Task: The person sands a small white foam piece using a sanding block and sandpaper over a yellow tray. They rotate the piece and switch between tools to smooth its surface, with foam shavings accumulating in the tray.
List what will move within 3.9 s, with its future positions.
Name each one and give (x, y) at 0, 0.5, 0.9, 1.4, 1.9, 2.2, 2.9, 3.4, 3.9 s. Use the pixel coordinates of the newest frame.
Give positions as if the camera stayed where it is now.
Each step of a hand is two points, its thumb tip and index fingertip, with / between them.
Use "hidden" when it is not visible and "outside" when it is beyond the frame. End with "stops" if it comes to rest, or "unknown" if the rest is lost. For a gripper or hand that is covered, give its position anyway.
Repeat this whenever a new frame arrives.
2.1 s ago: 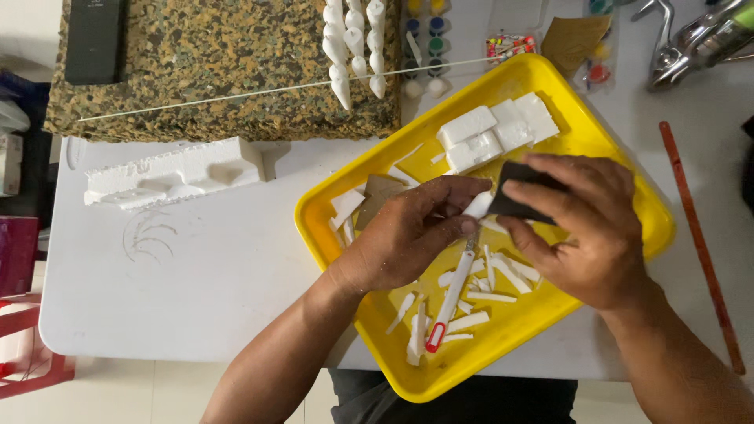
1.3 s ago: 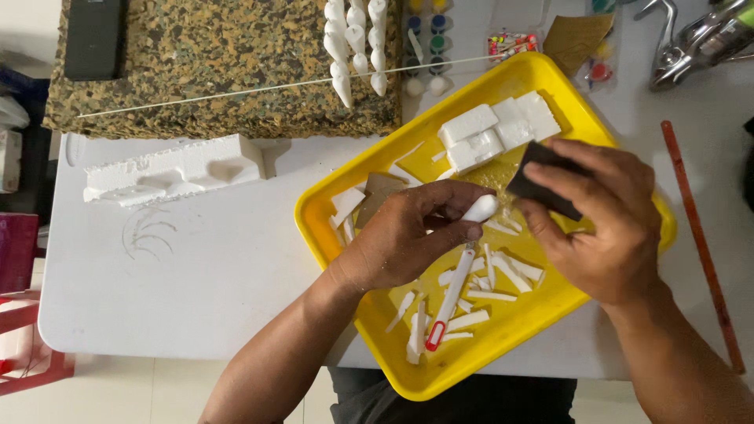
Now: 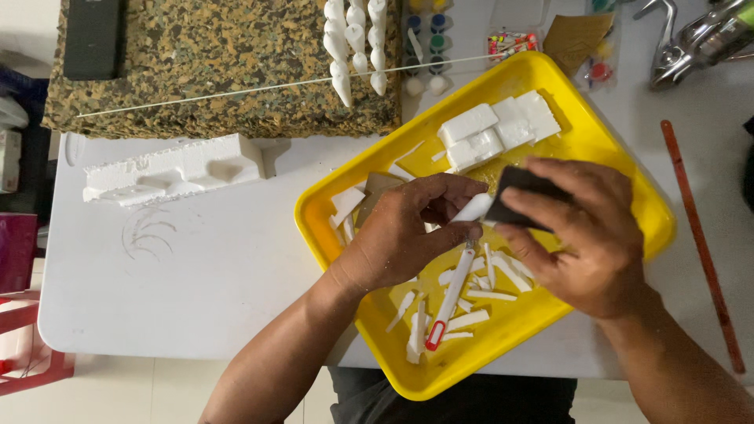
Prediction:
black sanding pad: (527, 198) (513, 202) (516, 196) (552, 178) (527, 197) (553, 177) (543, 174) (535, 187) (507, 203)
right hand: (499, 222)/(510, 193) (491, 223)/(493, 199) (494, 214)/(498, 189) (528, 187)/(543, 161) (499, 216)/(516, 180) (525, 187)/(546, 158) (520, 190)/(532, 161) (511, 208)/(521, 180) (484, 225)/(489, 194)

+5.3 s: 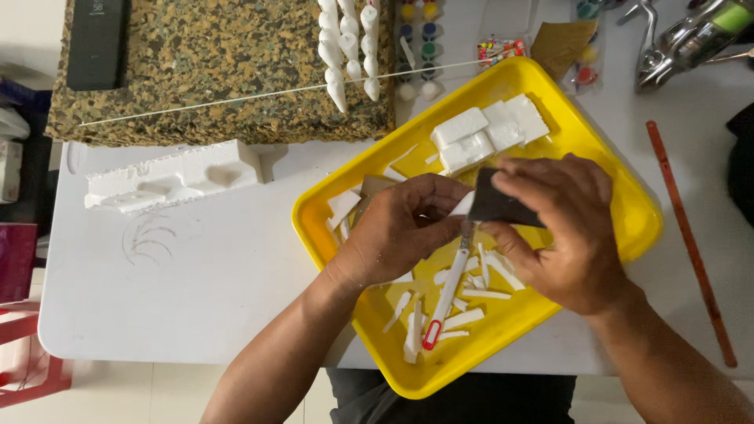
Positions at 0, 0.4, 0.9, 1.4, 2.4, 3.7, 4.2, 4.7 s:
small white teardrop foam piece: (463, 205) (445, 163) (397, 127) (365, 119) (456, 189) (468, 210) (465, 212) (462, 213)
black sanding pad: (509, 198) (541, 192) (532, 209) (516, 237) stops
brown sandpaper piece: (373, 191) hidden hidden hidden (476, 198) (521, 178) (514, 181) (513, 169)
left hand: (466, 224)/(471, 203) (441, 180)/(449, 160) (399, 152)/(402, 121) (369, 137)/(364, 112) (456, 212)/(461, 188) (469, 228)/(484, 205) stops
right hand: (483, 222)/(499, 181) (531, 204)/(541, 177) (460, 209)/(448, 190) (386, 201)/(388, 186) (480, 230)/(480, 163) (482, 225)/(467, 190) (487, 231)/(456, 200) (484, 231)/(462, 191)

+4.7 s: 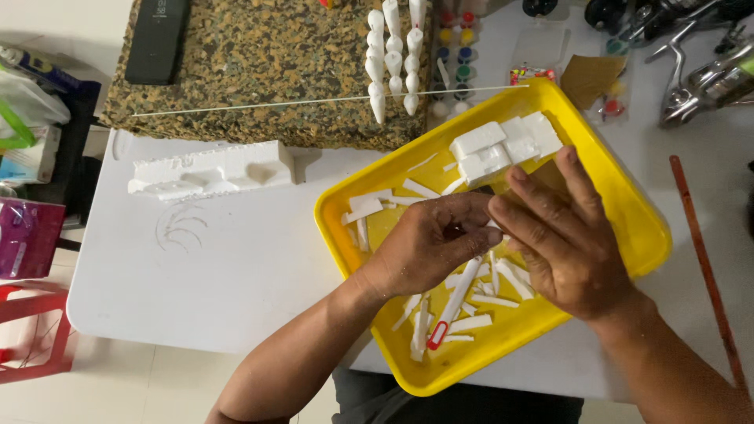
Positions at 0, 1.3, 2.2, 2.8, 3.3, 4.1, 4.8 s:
small white teardrop foam piece: (492, 225) (492, 225) hidden hidden hidden hidden (511, 222)
brown sandpaper piece: (547, 186) hidden hidden (476, 230) (501, 221) (538, 224) (578, 227)
right hand: (513, 243)/(495, 203) (530, 230)/(498, 201) (502, 257)/(485, 216) (497, 249)/(479, 216) (523, 238)/(506, 203) (511, 250)/(497, 215) (576, 240)/(558, 184)

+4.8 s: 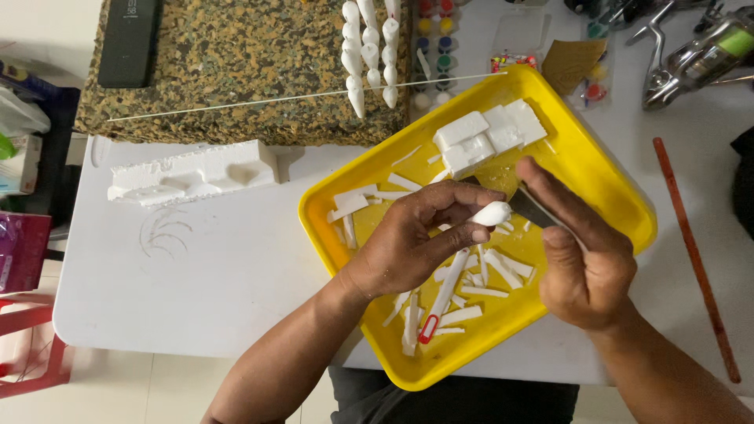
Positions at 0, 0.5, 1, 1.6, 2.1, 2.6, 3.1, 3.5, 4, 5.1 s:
small white teardrop foam piece: (490, 214) (467, 219) (467, 218) (466, 217) (471, 217) (477, 217) (482, 217) (471, 226) (477, 213) (480, 222)
brown sandpaper piece: (554, 217) hidden hidden hidden hidden hidden hidden hidden (559, 171) hidden
left hand: (485, 234)/(497, 202) (482, 227)/(483, 208) (476, 227)/(483, 195) (484, 231)/(479, 203) (475, 220)/(475, 226) (469, 220)/(486, 234) (476, 220)/(498, 226) (484, 240)/(489, 211) (489, 242)/(485, 204) (482, 246)/(496, 213)
right hand: (552, 230)/(534, 175) (489, 225)/(474, 195) (481, 239)/(466, 202) (486, 221)/(478, 184) (478, 251)/(458, 212) (483, 248)/(467, 216) (507, 239)/(493, 190) (490, 242)/(478, 204) (569, 216)/(567, 158) (496, 237)/(485, 193)

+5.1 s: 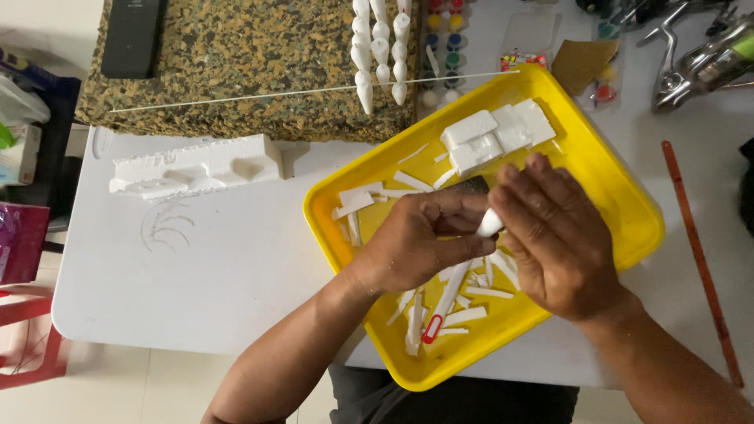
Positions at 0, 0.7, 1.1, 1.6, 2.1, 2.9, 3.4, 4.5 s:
small white teardrop foam piece: (490, 223) (485, 222) (482, 221) hidden hidden (469, 220) hidden (500, 209)
left hand: (493, 247)/(507, 213) (482, 231)/(491, 202) (491, 236)/(494, 215) (488, 237)/(493, 217) (470, 230)/(478, 206) (485, 229)/(487, 213) (477, 231)/(492, 215) (492, 228)/(504, 210)
right hand: (507, 237)/(497, 193) (491, 246)/(471, 205) (504, 226)/(489, 188) (485, 251)/(469, 212) (481, 253)/(455, 217) (494, 237)/(481, 194) (480, 261)/(463, 216) (591, 190)/(561, 177)

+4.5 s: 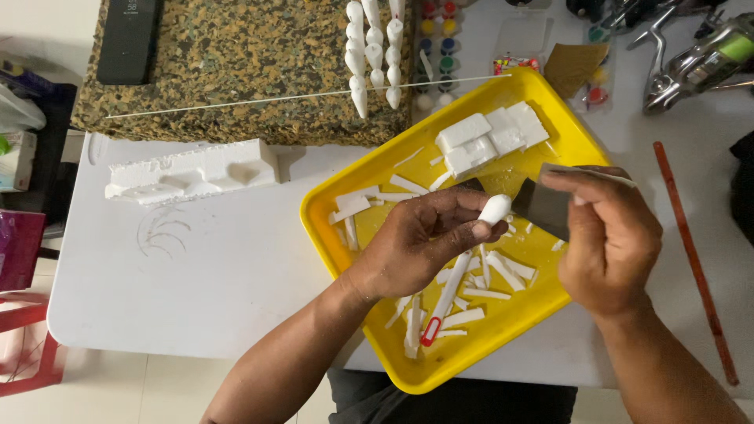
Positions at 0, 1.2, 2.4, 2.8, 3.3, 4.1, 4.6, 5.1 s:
small white teardrop foam piece: (494, 211) (497, 219) (488, 215) (479, 206) (481, 198) (483, 222) stops
brown sandpaper piece: (591, 177) (548, 194) (539, 205) (543, 204) (525, 196) (510, 185) (491, 201) (483, 209)
left hand: (485, 230)/(498, 212) (485, 232)/(477, 194) (456, 197)/(462, 188) (477, 225)/(487, 196) (470, 213)/(489, 184) (478, 245)/(494, 209) (476, 243)/(491, 215) (472, 255)/(496, 213)
right hand: (582, 192)/(552, 179) (506, 234)/(519, 206) (491, 228)/(510, 213) (492, 217)/(502, 195) (533, 239)/(531, 222) (522, 213)/(498, 204) (494, 240)/(471, 226) (507, 254)/(466, 237)

